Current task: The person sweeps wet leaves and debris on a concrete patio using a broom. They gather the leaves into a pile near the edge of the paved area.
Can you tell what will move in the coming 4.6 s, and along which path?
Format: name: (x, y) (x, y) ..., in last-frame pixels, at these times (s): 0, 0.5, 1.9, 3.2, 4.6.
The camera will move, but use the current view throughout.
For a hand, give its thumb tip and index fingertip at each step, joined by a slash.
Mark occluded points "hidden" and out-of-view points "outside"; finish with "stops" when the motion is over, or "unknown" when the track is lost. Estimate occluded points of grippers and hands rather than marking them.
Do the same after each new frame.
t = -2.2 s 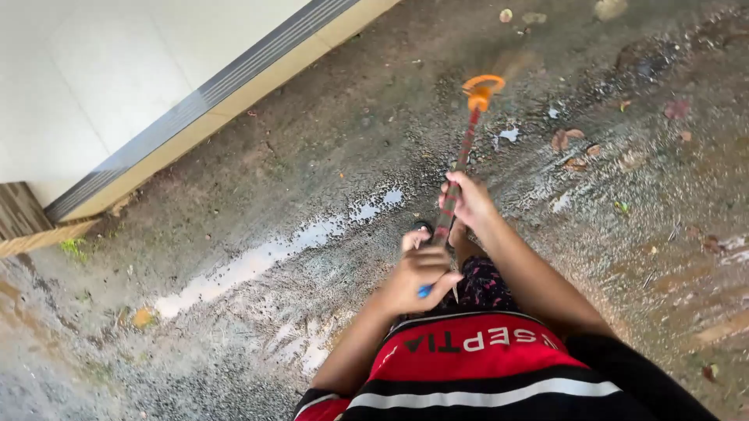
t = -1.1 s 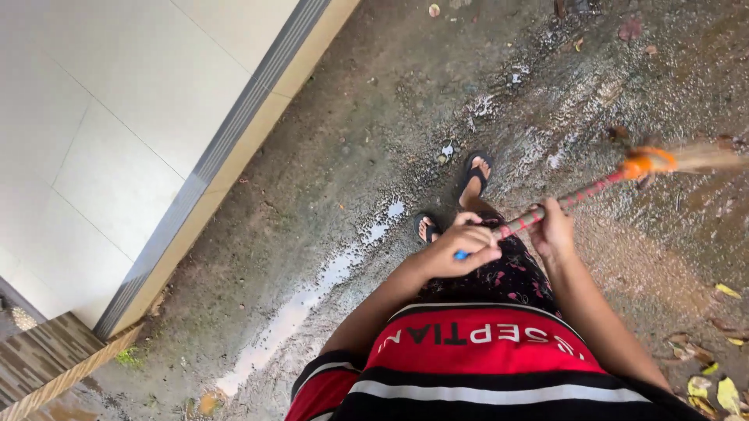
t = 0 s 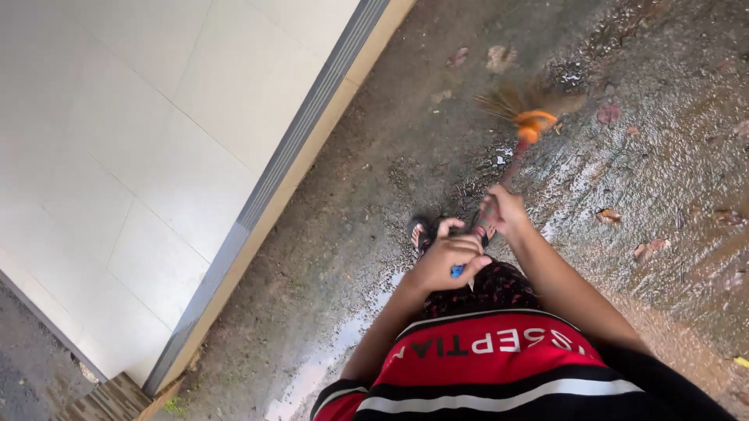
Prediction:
broom with red handle and orange collar: (514, 166) (424, 96) outside outside outside
left hand: (488, 256)/(472, 269) (444, 191)/(423, 204) (413, 7)/(407, 29) outside outside
right hand: (487, 189)/(490, 192) (417, 136)/(420, 140) outside (548, 38)/(543, 50) outside

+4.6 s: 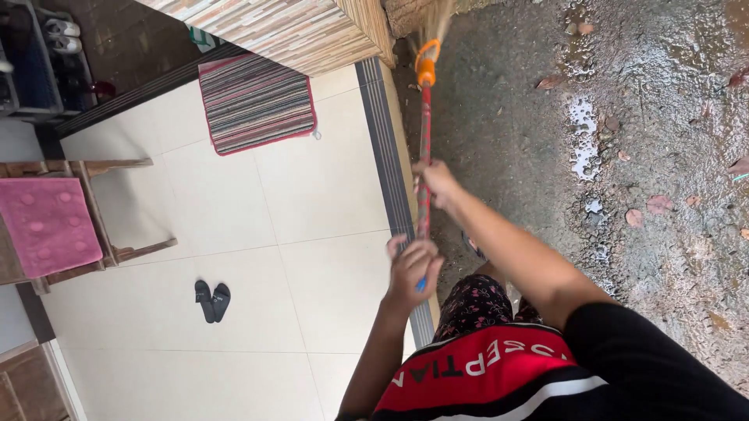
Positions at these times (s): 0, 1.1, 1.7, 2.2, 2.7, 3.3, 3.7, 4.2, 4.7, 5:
broom with red handle and orange collar: (426, 131) (538, 160) (597, 227) (644, 279) (688, 346) outside outside outside outside outside
left hand: (439, 258)/(437, 266) (508, 316)/(508, 296) (469, 315)/(465, 308) (490, 314)/(485, 307) (520, 317)/(515, 308) (543, 290)/(538, 278) (544, 258)/(531, 252) (582, 226)/(572, 221) (634, 224)/(622, 218) (643, 216)/(628, 209)
right hand: (413, 166)/(414, 169) (548, 199)/(541, 195) (610, 274)/(611, 258) (647, 344)/(651, 327) (669, 412)/(676, 390) (737, 385)/(738, 369) outside outside outside outside

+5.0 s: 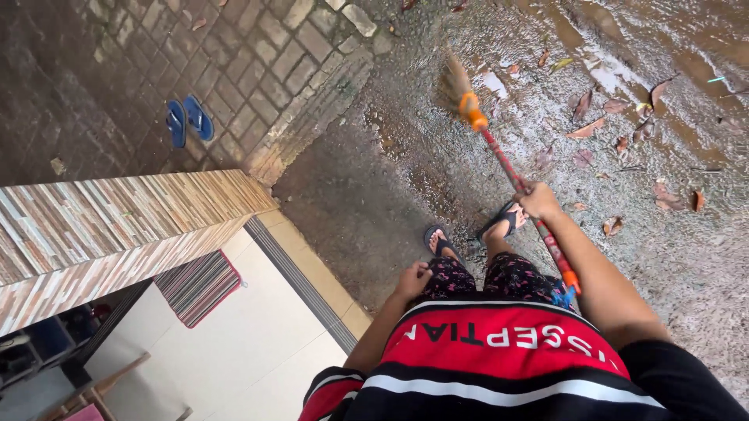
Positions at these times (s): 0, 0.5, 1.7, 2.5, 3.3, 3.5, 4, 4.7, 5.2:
broom with red handle and orange collar: (506, 164) (578, 159) (558, 182) (544, 160) (623, 84) (589, 70) (501, 3) outside outside
left hand: (433, 269)/(428, 265) (435, 267)/(430, 261) (445, 267)/(440, 261) (442, 273)/(436, 264) (461, 243)/(455, 235) (471, 239)/(464, 231) (426, 210)/(419, 208) (430, 157)/(426, 151) (416, 171)/(411, 170)
right hand: (517, 195)/(517, 181) (573, 200)/(580, 188) (566, 250)/(570, 226) (553, 217)/(558, 197) (617, 151)/(625, 121) (578, 136)/(588, 124) (492, 33)/(502, 29) (493, 28)/(499, 13) outside

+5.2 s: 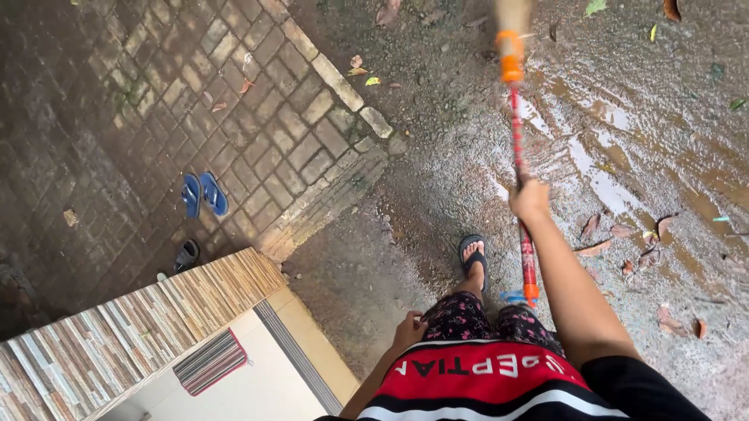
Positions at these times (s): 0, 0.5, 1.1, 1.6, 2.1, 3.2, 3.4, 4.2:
broom with red handle and orange collar: (517, 134) (513, 119) (593, 125) (552, 165) (608, 266) (651, 387) (596, 419) (711, 397)
left hand: (429, 321)/(424, 313) (431, 314)/(424, 301) (433, 312)/(427, 299) (441, 311)/(436, 297) (450, 315)/(446, 304) (482, 347)/(481, 331) (491, 350)/(491, 330) (526, 355)/(527, 333)
right hand: (517, 192)/(522, 174) (510, 176)/(517, 153) (572, 182)/(579, 174) (538, 214)/(549, 200) (576, 328)/(585, 317) outside outside outside

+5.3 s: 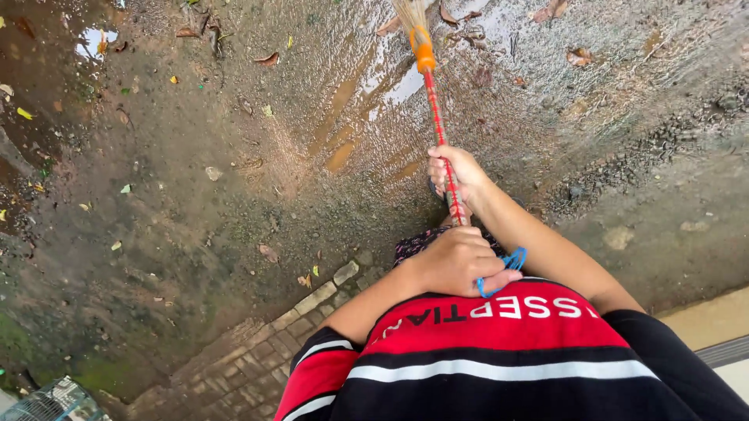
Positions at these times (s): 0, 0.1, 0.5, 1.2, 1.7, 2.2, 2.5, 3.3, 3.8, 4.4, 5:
broom with red handle and orange collar: (437, 117) (448, 119) (472, 177) (465, 191) (436, 140) (471, 196) (435, 171) (427, 125) (427, 104) (404, 78) (488, 95)
left hand: (516, 271)/(485, 275) (509, 299)/(468, 299) (484, 304)/(440, 290) (430, 326)/(391, 316) (426, 262)/(394, 268) (407, 293)/(378, 296) (392, 274)/(368, 283) (415, 240)/(396, 253) (416, 270)/(388, 278) (431, 208)/(415, 226) (495, 206)/(481, 217)
right hand: (427, 153)/(445, 161) (433, 152)/(439, 155) (447, 194)/(452, 193) (426, 213)/(436, 212) (407, 170)/(412, 169) (426, 207)/(434, 209) (401, 201)/(404, 198) (407, 164)/(409, 161) (403, 156)/(409, 152) (393, 127)/(395, 125) (458, 144)/(460, 137)

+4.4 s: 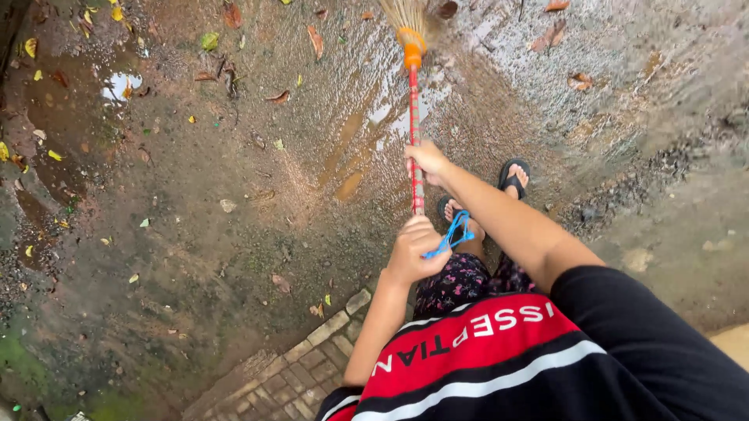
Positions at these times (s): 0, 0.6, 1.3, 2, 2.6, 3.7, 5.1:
broom with red handle and orange collar: (414, 111) (498, 123) (590, 140) (583, 61) outside (362, 26) (366, 27)
left hand: (449, 238)/(434, 256) (514, 234)/(499, 245) (579, 224)/(548, 233) (579, 189)/(547, 203) (460, 135)/(433, 163) (415, 87)/(403, 110) (398, 110)/(383, 132)
right hand: (404, 156)/(406, 154) (469, 170)/(471, 163) (539, 179)/(543, 178) (535, 126)/(538, 124) (394, 90)/(395, 86) (377, 90)/(378, 88) (382, 98)/(384, 93)

